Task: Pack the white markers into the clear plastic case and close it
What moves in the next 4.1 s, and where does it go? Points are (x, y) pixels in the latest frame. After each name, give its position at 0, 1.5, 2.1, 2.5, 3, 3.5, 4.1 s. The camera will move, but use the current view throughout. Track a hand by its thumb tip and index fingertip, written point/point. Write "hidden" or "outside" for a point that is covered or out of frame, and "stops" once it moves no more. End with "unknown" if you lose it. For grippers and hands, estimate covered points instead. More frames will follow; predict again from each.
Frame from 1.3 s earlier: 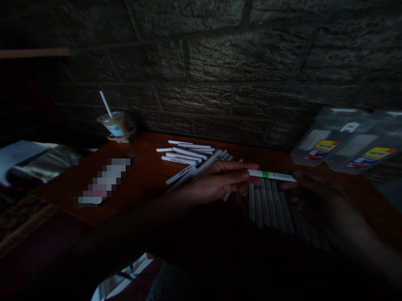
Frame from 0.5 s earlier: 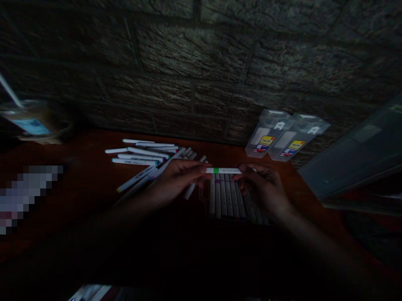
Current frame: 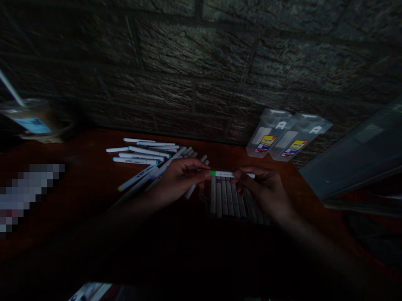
white marker with green band: (226, 174) (217, 171) (217, 168) (222, 165) (224, 168) (224, 179) (223, 185)
left hand: (211, 174)/(211, 171) (206, 164)/(208, 167) (203, 160)/(204, 165) (204, 161)/(213, 159) (209, 168)/(216, 162) (214, 181)/(217, 178) (218, 189)/(221, 184)
right hand: (233, 173)/(231, 175) (233, 177)/(230, 171) (235, 173)/(231, 168) (243, 164)/(241, 166) (241, 165)/(240, 167) (227, 183)/(227, 179) (222, 190)/(223, 186)

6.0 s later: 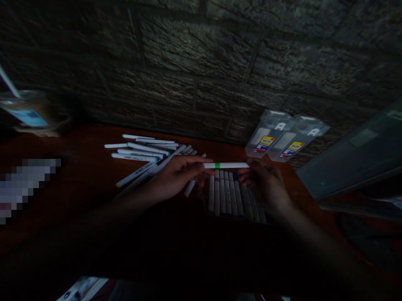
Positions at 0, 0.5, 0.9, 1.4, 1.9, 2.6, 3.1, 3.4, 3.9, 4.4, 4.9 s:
white marker with green band: (226, 166) (224, 173) (223, 185) (221, 186) (222, 177) (222, 167) (227, 166) (226, 167) (224, 175) (222, 187) (222, 180)
left hand: (207, 166)/(215, 163) (209, 172)/(212, 170) (217, 186)/(217, 186) (218, 191)/(217, 188) (211, 175)/(211, 175) (206, 161)/(212, 162) (207, 165)/(217, 159) (209, 166)/(216, 163) (212, 176)/(212, 177) (216, 190)/(219, 189) (212, 179)/(218, 179)
right hand: (246, 159)/(246, 166) (229, 176)/(231, 172) (221, 189)/(223, 187) (220, 190)/(221, 188) (228, 181)/(227, 177) (244, 165)/(238, 166) (245, 161)/(244, 165) (245, 161)/(243, 167) (230, 177)/(230, 177) (221, 191)/(223, 190) (224, 185)/(223, 182)

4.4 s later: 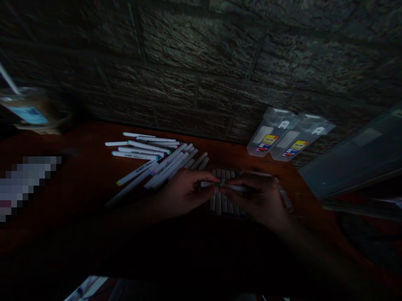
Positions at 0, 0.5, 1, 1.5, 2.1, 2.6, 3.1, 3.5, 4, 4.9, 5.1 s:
white marker with green band: (224, 186) (224, 179) (221, 170) (221, 166) (227, 161) (226, 167) (224, 179) (224, 186) (222, 176) (218, 165) (221, 161)
left hand: (217, 189)/(221, 188) (214, 178)/(219, 178) (207, 163)/(212, 169) (204, 157)/(210, 161) (206, 159)/(214, 155) (210, 167)/(215, 164) (216, 180)/(216, 178) (219, 188)/(224, 187) (212, 171)/(215, 172) (202, 157)/(207, 160) (202, 157)/(210, 156)
right hand: (223, 190)/(225, 189) (226, 184)/(226, 181) (233, 176)/(229, 170) (243, 167)/(234, 165) (249, 159)/(242, 162) (239, 167)/(238, 166) (227, 182)/(230, 181) (222, 188)/(226, 187) (227, 180)/(228, 178) (237, 171)/(233, 166) (244, 162)/(239, 165)

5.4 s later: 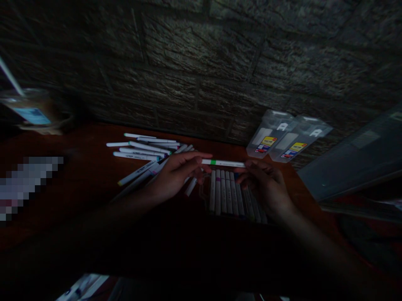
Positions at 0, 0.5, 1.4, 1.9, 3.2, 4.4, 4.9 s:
white marker with green band: (223, 163) (221, 171) (222, 174) (224, 165) (222, 185) (209, 165) (219, 190)
left hand: (204, 159)/(212, 157) (211, 172)/(211, 169) (211, 168)/(214, 170) (205, 157)/(214, 159) (219, 187)/(225, 186) (200, 150)/(205, 148) (221, 195)/(230, 185)
right hand: (244, 162)/(242, 166) (231, 174)/(232, 173) (230, 175)/(230, 176) (246, 162)/(239, 167) (222, 189)/(222, 192) (223, 189)/(213, 179) (226, 189)/(218, 184)

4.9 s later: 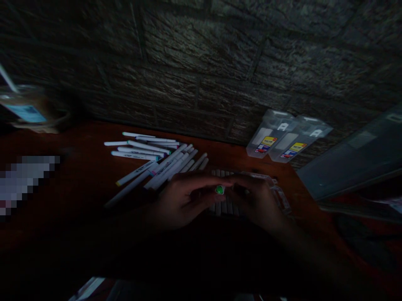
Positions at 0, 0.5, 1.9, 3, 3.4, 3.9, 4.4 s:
white marker with green band: (220, 190) (226, 198) (223, 199) (221, 193) (225, 200) (227, 193) (223, 195)
left hand: (222, 195)/(231, 186) (227, 205)/(236, 196) (229, 224)/(229, 208) (221, 196)/(228, 185) (222, 202)/(231, 189) (224, 203)/(228, 183) (224, 202)/(228, 189)

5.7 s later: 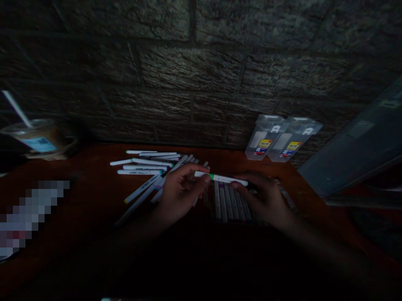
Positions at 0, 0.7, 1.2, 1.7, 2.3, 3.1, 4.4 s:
white marker with green band: (221, 178) (234, 193) (228, 212) (234, 205) (233, 202) (275, 197) (273, 198)
left hand: (210, 179)/(209, 175) (219, 197)/(222, 194) (219, 200)/(226, 198) (220, 200)/(226, 198) (223, 188)/(221, 177) (287, 233)/(286, 225) (293, 232)/(290, 219)
right hand: (232, 186)/(229, 182) (236, 199)/(235, 192) (236, 216)/(227, 208) (239, 211)/(236, 203) (228, 201)/(226, 191) (266, 185)/(266, 175) (267, 182)/(261, 180)

